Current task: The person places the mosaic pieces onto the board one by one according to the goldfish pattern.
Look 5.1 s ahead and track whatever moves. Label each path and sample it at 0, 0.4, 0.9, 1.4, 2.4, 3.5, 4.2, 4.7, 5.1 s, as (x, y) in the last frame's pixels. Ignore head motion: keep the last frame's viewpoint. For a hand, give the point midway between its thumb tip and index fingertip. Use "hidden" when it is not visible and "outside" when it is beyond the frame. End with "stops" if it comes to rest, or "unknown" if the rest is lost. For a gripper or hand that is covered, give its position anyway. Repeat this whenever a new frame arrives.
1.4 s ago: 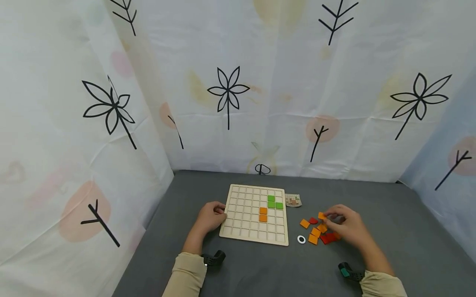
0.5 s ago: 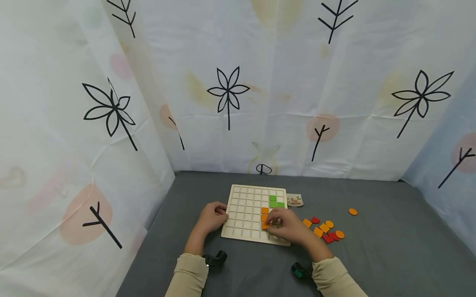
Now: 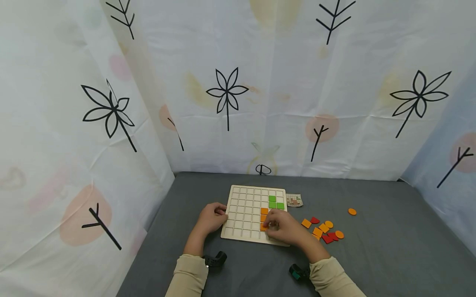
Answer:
red quarter-circle tile: (315, 220) (315, 220) hidden hidden (315, 220) (314, 219) (283, 221) (272, 227) (272, 227)
right hand: (265, 231) (263, 231) (280, 223) (310, 219) (314, 223) (312, 222) (282, 223) (270, 230) (270, 230)

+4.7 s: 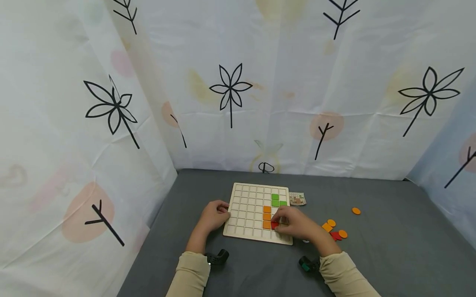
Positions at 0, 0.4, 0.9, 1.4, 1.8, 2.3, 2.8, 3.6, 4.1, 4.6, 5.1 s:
orange square tile: (327, 227) (327, 227) (327, 227) (327, 227) (327, 227) (327, 227) (326, 226) (322, 223) (307, 213) (277, 208) (261, 209)
right hand: (272, 228) (273, 228) (274, 228) (276, 228) (301, 223) (327, 228) (325, 229) (321, 227) (306, 216) (276, 211) (261, 211)

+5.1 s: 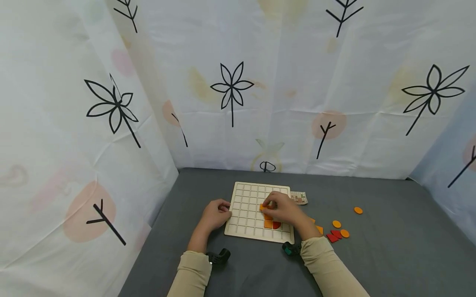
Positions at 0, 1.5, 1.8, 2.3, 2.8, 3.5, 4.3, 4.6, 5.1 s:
orange square tile: hidden hidden hidden (310, 221) (309, 221) (300, 217) (266, 212) (260, 214) (260, 215)
right hand: (262, 211) (293, 215) (302, 220) (308, 223) (309, 223) (298, 218) (264, 215) (259, 216) (259, 217)

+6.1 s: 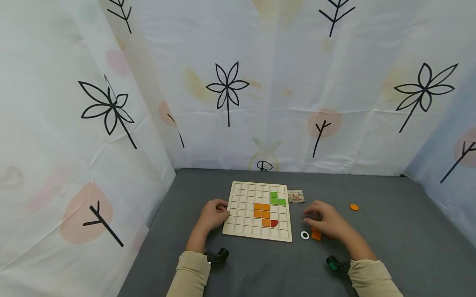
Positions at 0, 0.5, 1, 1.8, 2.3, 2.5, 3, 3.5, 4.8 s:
orange square tile: (315, 227) (316, 227) (315, 227) (316, 225) (313, 222) (304, 220) (269, 218) (259, 221) (257, 222)
right hand: (304, 219) (309, 227) (311, 225) (312, 226) (309, 224) (300, 221) (266, 221) (254, 226) (257, 224)

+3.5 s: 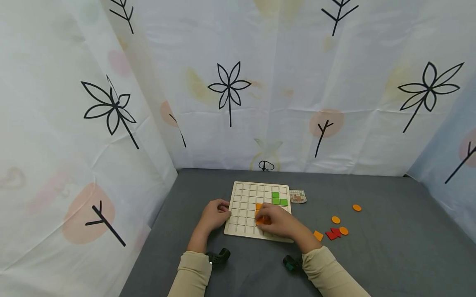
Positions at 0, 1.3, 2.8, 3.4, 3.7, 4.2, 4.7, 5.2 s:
red quarter-circle tile: (336, 232) (336, 232) hidden (336, 232) (336, 231) (332, 227) (294, 216) (256, 219)
right hand: (255, 226) (259, 225) (330, 232) (336, 236) (336, 235) (332, 232) (294, 221) (256, 223)

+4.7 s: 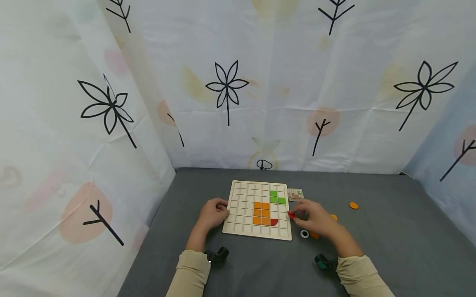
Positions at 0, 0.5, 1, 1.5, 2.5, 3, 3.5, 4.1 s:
red quarter-circle tile: (292, 214) (254, 217) (247, 218) stops
right hand: (292, 219) (254, 222) (248, 222) (248, 224) (259, 221) (294, 228) (303, 236) (302, 238)

